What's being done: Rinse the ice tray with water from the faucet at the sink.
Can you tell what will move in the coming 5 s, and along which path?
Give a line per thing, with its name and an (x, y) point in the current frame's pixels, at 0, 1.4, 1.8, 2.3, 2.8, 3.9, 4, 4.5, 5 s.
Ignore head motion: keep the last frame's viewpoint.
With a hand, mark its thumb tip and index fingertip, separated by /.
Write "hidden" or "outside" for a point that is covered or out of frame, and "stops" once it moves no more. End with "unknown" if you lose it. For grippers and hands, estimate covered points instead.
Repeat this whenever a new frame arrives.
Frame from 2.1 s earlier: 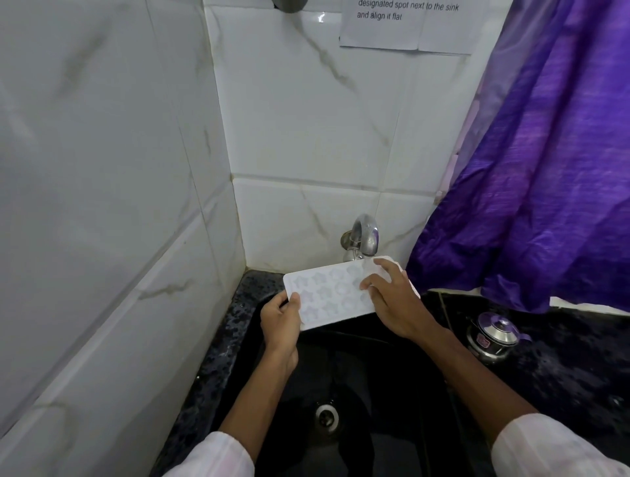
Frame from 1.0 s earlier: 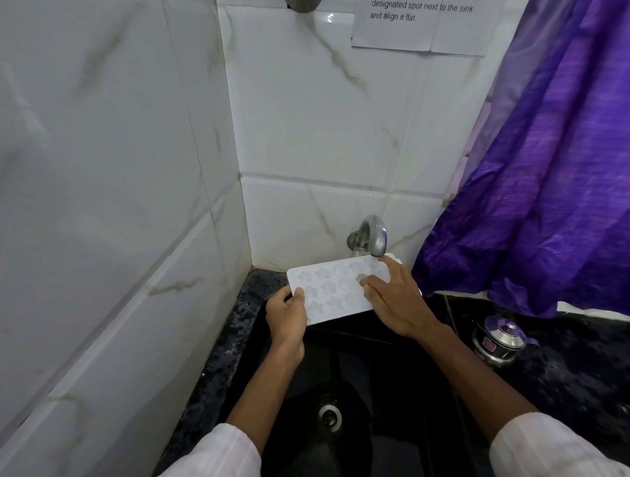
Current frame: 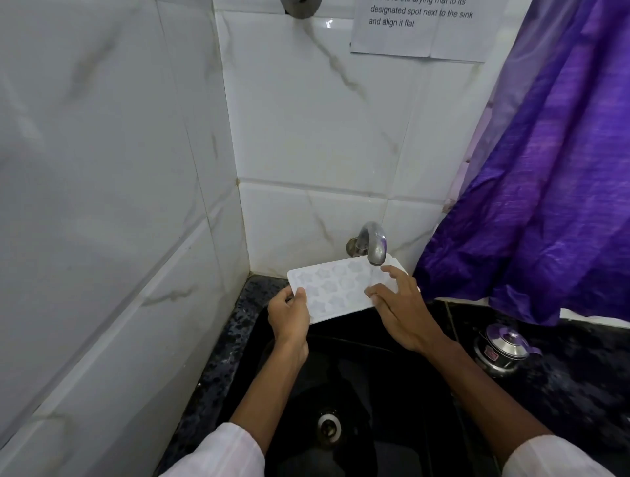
white plastic ice tray: (351, 286) (351, 294) (349, 310) (340, 334) (336, 344) (365, 333) (366, 334) (339, 367) (350, 411)
left hand: (298, 290)/(305, 285) (297, 297)/(303, 291) (292, 311)/(298, 304) (283, 334)/(287, 326) (277, 344)/(282, 338) (297, 322)/(305, 310) (298, 323)/(303, 307) (328, 375)/(326, 362) (339, 379)/(346, 384)
right hand: (377, 294)/(368, 295) (375, 303)/(366, 305) (411, 305)/(413, 300) (401, 336)/(394, 329) (392, 353)/(393, 348) (411, 353)/(423, 359) (413, 357)/(423, 362) (348, 447)/(359, 418) (388, 368)/(387, 355)

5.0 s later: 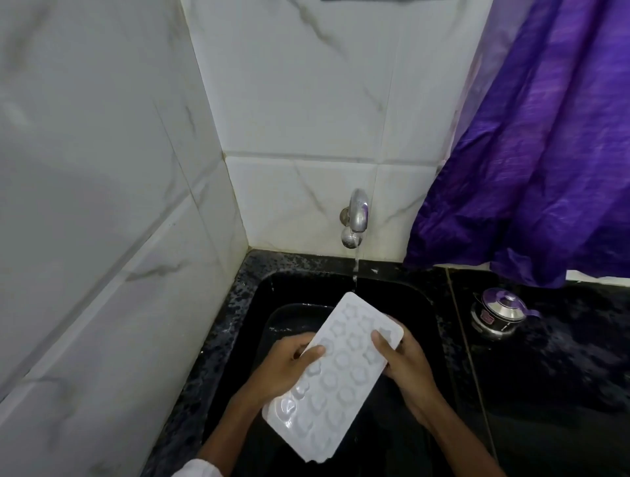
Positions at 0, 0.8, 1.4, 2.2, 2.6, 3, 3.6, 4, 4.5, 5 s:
white plastic ice tray: (335, 374) (329, 311) (320, 300) (320, 301) (313, 290) (310, 289) (313, 291) (311, 288) (308, 281) (303, 282)
left hand: (324, 344)/(331, 349) (272, 324)/(276, 315) (264, 312)/(268, 303) (263, 313)/(268, 303) (257, 311)/(261, 303) (256, 309)/(259, 302) (260, 309)/(261, 300) (260, 309)/(259, 301) (258, 304)/(259, 296) (253, 308)/(254, 298)
right hand: (372, 333)/(374, 321) (371, 303)/(387, 286) (366, 275)/(356, 272) (363, 272)/(354, 272) (356, 267)/(354, 256) (350, 274)/(349, 268) (350, 273)/(352, 270) (350, 273)/(355, 262) (350, 275)/(359, 268) (343, 286)/(350, 265)

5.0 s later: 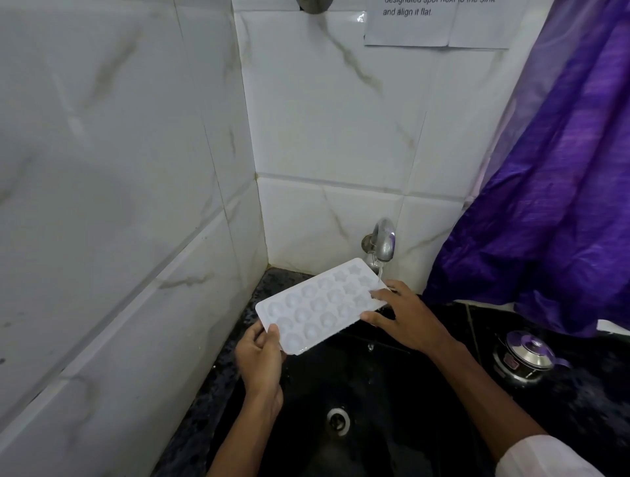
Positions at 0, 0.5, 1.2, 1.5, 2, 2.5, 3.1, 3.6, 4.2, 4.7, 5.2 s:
white plastic ice tray: (324, 305) (326, 308) (338, 340) (346, 352) (365, 350) (364, 348) (347, 330) (346, 317) (348, 317) (349, 316) (342, 307)
left hand: (273, 326)/(274, 317) (273, 328)/(275, 317) (278, 348)/(284, 340) (288, 358)/(292, 346) (299, 354)/(303, 347) (300, 349)/(302, 335) (295, 328)/(295, 321) (296, 320)/(295, 314) (301, 322)/(299, 314) (302, 324)/(298, 315) (295, 318)/(292, 312)
right hand: (363, 313)/(371, 292) (366, 316)/(375, 298) (400, 327)/(398, 319) (407, 351)/(405, 341) (417, 365)/(425, 357) (419, 363)/(426, 357) (404, 330)/(405, 314) (378, 306)/(368, 300) (382, 296)/(374, 297) (380, 294)/(372, 297) (388, 295)/(381, 299)

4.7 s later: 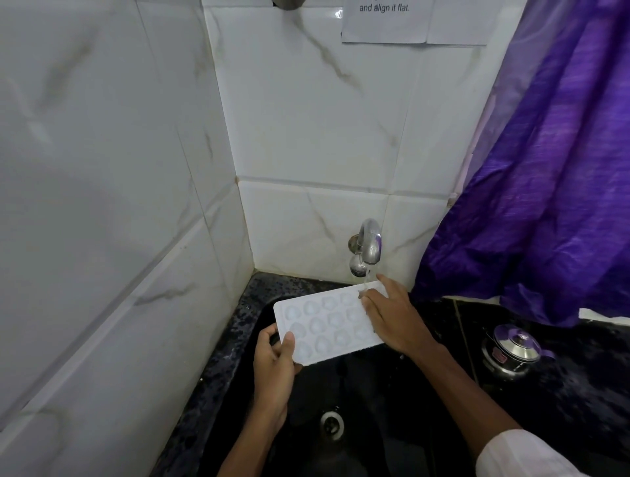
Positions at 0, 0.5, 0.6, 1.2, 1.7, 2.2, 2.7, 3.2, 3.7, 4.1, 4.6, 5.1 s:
white plastic ice tray: (338, 321) (330, 313) (330, 310) (335, 310) (336, 311) (337, 312) (331, 297) (328, 300) (333, 304) (333, 310) (338, 343) (342, 336)
left hand: (290, 332)/(285, 323) (283, 326)/(279, 320) (282, 324)/(278, 318) (287, 326)/(284, 318) (287, 326)/(283, 319) (287, 326)/(284, 320) (280, 314)/(277, 309) (278, 316)/(275, 310) (280, 319)/(277, 312) (276, 329)/(275, 320) (281, 355)/(279, 349) (283, 351)/(280, 348)
right hand: (368, 297)/(361, 299) (377, 297)/(369, 301) (375, 298)/(368, 305) (370, 302)/(363, 300) (373, 306)/(362, 302) (386, 300)/(375, 299) (376, 298)/(364, 297) (370, 307)/(360, 302) (376, 310)/(367, 305) (390, 300)/(396, 285) (394, 340)/(397, 328) (396, 338)/(402, 330)

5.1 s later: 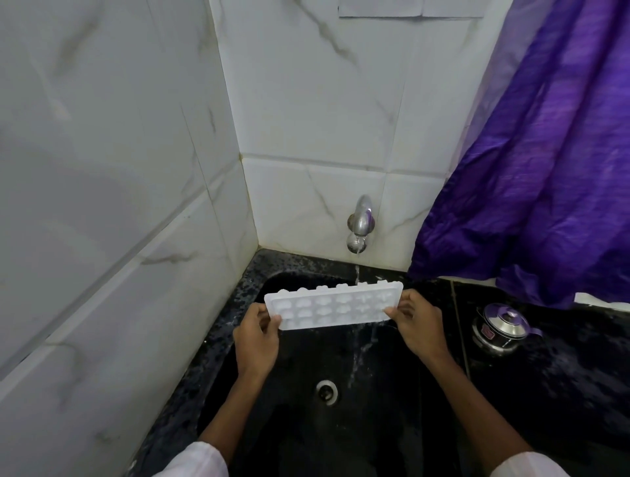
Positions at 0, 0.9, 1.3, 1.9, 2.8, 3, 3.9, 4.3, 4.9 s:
white plastic ice tray: (334, 305) (347, 311) (345, 321) (344, 290) (349, 286) (350, 288) (345, 281) (346, 271) (346, 273)
left hand: (277, 316)/(275, 313) (283, 318)/(284, 312) (291, 318)/(291, 309) (294, 294)/(296, 289) (298, 287)/(300, 281) (299, 287)/(301, 281) (293, 285)/(296, 280) (293, 277)/(295, 273) (294, 277)/(295, 272)
right hand: (386, 310)/(391, 302) (395, 320)/(398, 313) (400, 320)/(399, 316) (369, 282)/(366, 275) (366, 270)/(357, 268) (367, 273)/(358, 271) (365, 267)/(360, 262) (366, 269)/(357, 270) (363, 270)/(353, 271)

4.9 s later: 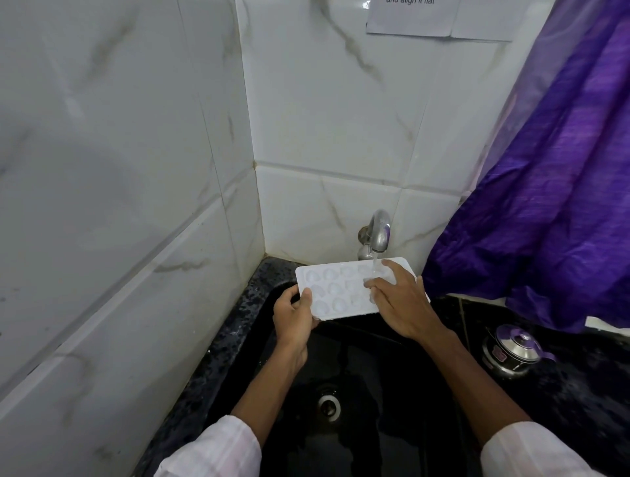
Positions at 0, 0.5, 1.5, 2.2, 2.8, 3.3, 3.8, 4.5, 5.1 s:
white plastic ice tray: (359, 288) (361, 289) (355, 276) (354, 282) (351, 300) (341, 315) (328, 331) (343, 326) (346, 339)
left hand: (306, 290)/(307, 285) (307, 291)/(307, 285) (302, 282)/(300, 278) (300, 288)/(300, 283) (295, 305)/(295, 298) (282, 320)/(285, 314) (271, 333)/(273, 327) (282, 329)/(283, 324) (284, 331)/(285, 328)
right hand: (377, 286)/(366, 286) (379, 287)/(367, 288) (378, 287)/(366, 286) (376, 291)/(365, 295) (410, 296)/(411, 288) (401, 313)/(397, 303) (386, 334)/(384, 326) (397, 337)/(401, 329) (401, 276)/(398, 276)

